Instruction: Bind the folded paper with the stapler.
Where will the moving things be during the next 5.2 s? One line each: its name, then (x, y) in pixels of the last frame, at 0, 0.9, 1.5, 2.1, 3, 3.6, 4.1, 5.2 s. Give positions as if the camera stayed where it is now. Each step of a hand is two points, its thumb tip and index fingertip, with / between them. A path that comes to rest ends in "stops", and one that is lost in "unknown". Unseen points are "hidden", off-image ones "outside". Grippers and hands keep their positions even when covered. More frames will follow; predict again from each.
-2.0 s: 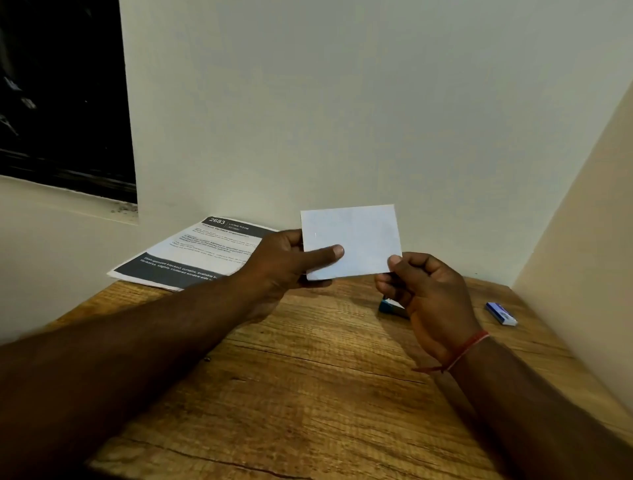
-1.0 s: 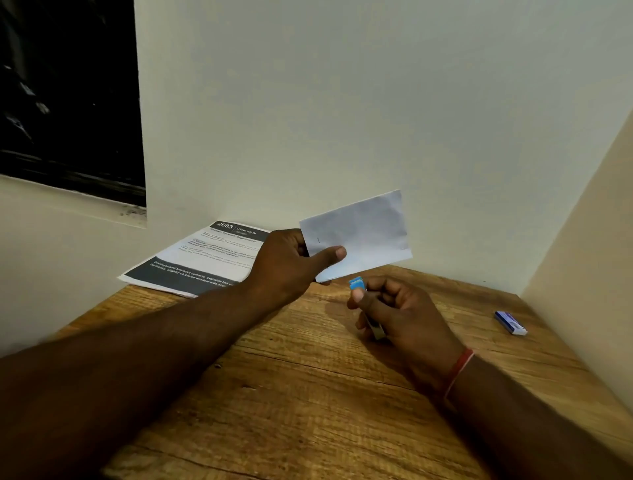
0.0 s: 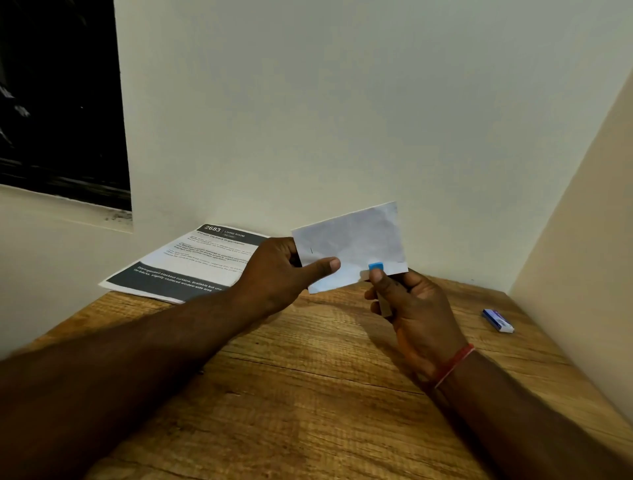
folded white paper: (351, 246) (356, 245) (357, 245) (339, 235) (359, 246) (359, 248) (362, 277) (364, 286)
small blue and silver stapler: (382, 291) (387, 291) (390, 290) (378, 312) (371, 323) stops
left hand: (333, 261)/(328, 247) (339, 259)/(334, 245) (340, 262)/(335, 243) (327, 249)/(309, 225) (366, 278)/(359, 259) (355, 256)/(359, 252) (355, 263)/(357, 269) (355, 264)/(353, 273)
right hand: (381, 269)/(369, 268) (387, 270)/(376, 260) (388, 274)/(375, 268) (357, 317)/(359, 302) (370, 274)/(354, 270) (366, 273)/(361, 243) (377, 265)/(364, 267) (378, 263)/(368, 272)

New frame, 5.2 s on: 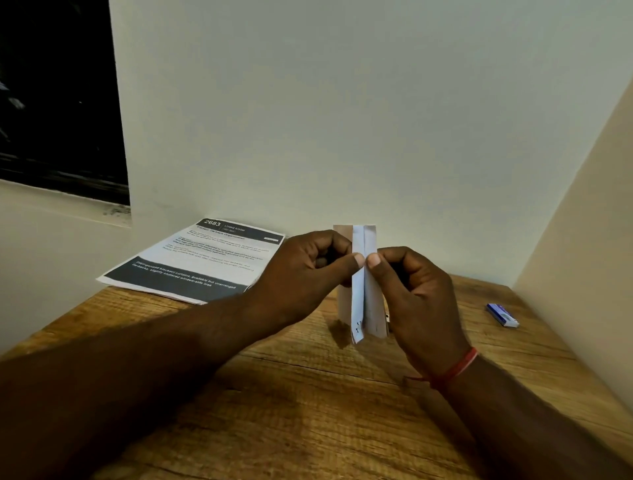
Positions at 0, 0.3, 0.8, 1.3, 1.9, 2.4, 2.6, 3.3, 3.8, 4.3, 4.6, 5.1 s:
folded white paper: (363, 280) (348, 285) (367, 257) (359, 238) (357, 241) (337, 228) (343, 227) (362, 233) (369, 233) stops
small blue and silver stapler: (368, 317) (368, 317) (368, 317) (368, 317) (368, 317) (366, 315) (360, 298) (358, 288) (359, 282) stops
left hand: (353, 258)/(352, 267) (353, 245)/(351, 254) (357, 271)/(356, 264) (360, 273)/(347, 224) (336, 266)/(331, 248) (316, 254)/(315, 239) (321, 253)/(321, 240) (335, 262)/(334, 243) (339, 261)/(337, 244) stops
right hand: (377, 257)/(367, 265) (372, 259)/(361, 266) (398, 247)/(381, 258) (385, 260)/(377, 256) (383, 267)/(388, 257) (352, 324)/(357, 310) (355, 302)/(357, 303) (357, 288)/(354, 275) (358, 286)/(354, 271) stops

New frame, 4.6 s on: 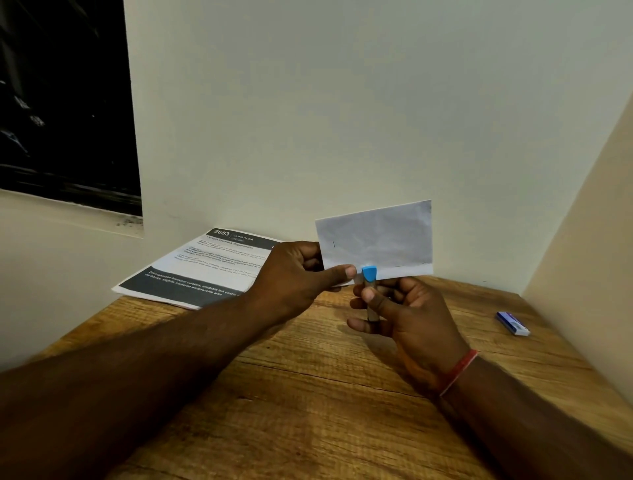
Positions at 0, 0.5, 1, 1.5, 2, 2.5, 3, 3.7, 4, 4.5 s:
folded white paper: (377, 242) (377, 243) (379, 241) (378, 241) (376, 242) (377, 243) (380, 241) (395, 246) stops
small blue and silver stapler: (372, 293) (373, 294) (373, 295) (373, 295) (374, 295) (375, 296) (373, 301) (363, 306) stops
left hand: (347, 272)/(345, 253) (349, 273)/(347, 254) (352, 272)/(349, 253) (350, 272)/(346, 253) (350, 273)/(347, 254) (352, 274)/(348, 254) (341, 256)/(330, 267) (351, 257)/(347, 257) stops
right hand: (370, 295)/(366, 282) (370, 295)/(366, 282) (372, 294)/(366, 283) (373, 293)/(367, 283) (370, 294)/(366, 286) (371, 292)/(369, 285) (370, 296)/(363, 289) (364, 310)/(357, 294) stops

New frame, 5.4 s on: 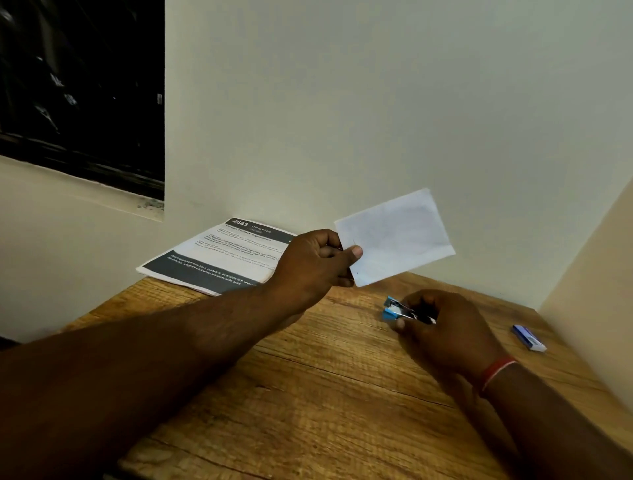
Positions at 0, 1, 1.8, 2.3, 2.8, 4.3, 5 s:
folded white paper: (396, 237) (401, 255) (387, 250) (383, 253) (382, 253) (392, 259) (387, 256)
small blue and silver stapler: (407, 313) (397, 324) stops
left hand: (355, 251)/(344, 264) (398, 311)/(381, 278) (383, 271)/(384, 270) (378, 266)/(377, 270) (378, 271)/(376, 270) (379, 274)/(375, 278) (376, 286)/(371, 290)
right hand: (396, 321)/(400, 311) (399, 282)/(384, 282) (395, 283)/(392, 258) (395, 283)/(388, 263) (395, 283)/(388, 262) (394, 278)/(388, 278) (389, 289)/(396, 270)

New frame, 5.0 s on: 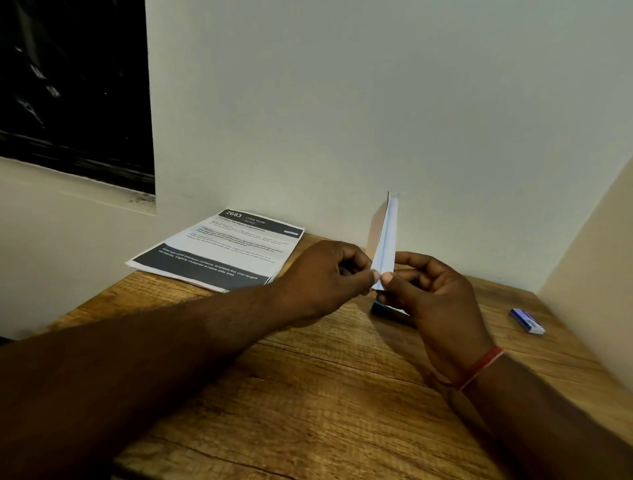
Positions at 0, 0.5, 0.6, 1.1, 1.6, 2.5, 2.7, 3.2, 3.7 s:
folded white paper: (384, 242) (379, 243) (376, 235) (378, 244) (382, 242) (376, 251) (345, 225) (247, 249) (256, 252)
small blue and silver stapler: (394, 312) (394, 312) (394, 312) (394, 312) (394, 312) (394, 312) (394, 312) (397, 304) (478, 292)
left hand: (373, 274)/(368, 278) (371, 252)/(358, 245) (367, 250)/(340, 237) (360, 266)/(351, 246) (359, 258)/(354, 248) (349, 250)/(344, 236) (318, 216)/(312, 201) (224, 231)/(220, 237) (286, 267)/(232, 242)
right hand: (386, 276)/(393, 256) (399, 273)/(401, 252) (403, 272)/(404, 249) (393, 275)/(402, 259) (389, 279)/(403, 257) (403, 267)/(404, 259) (412, 263)/(411, 257) (384, 308)/(396, 307) (476, 302)/(480, 304)

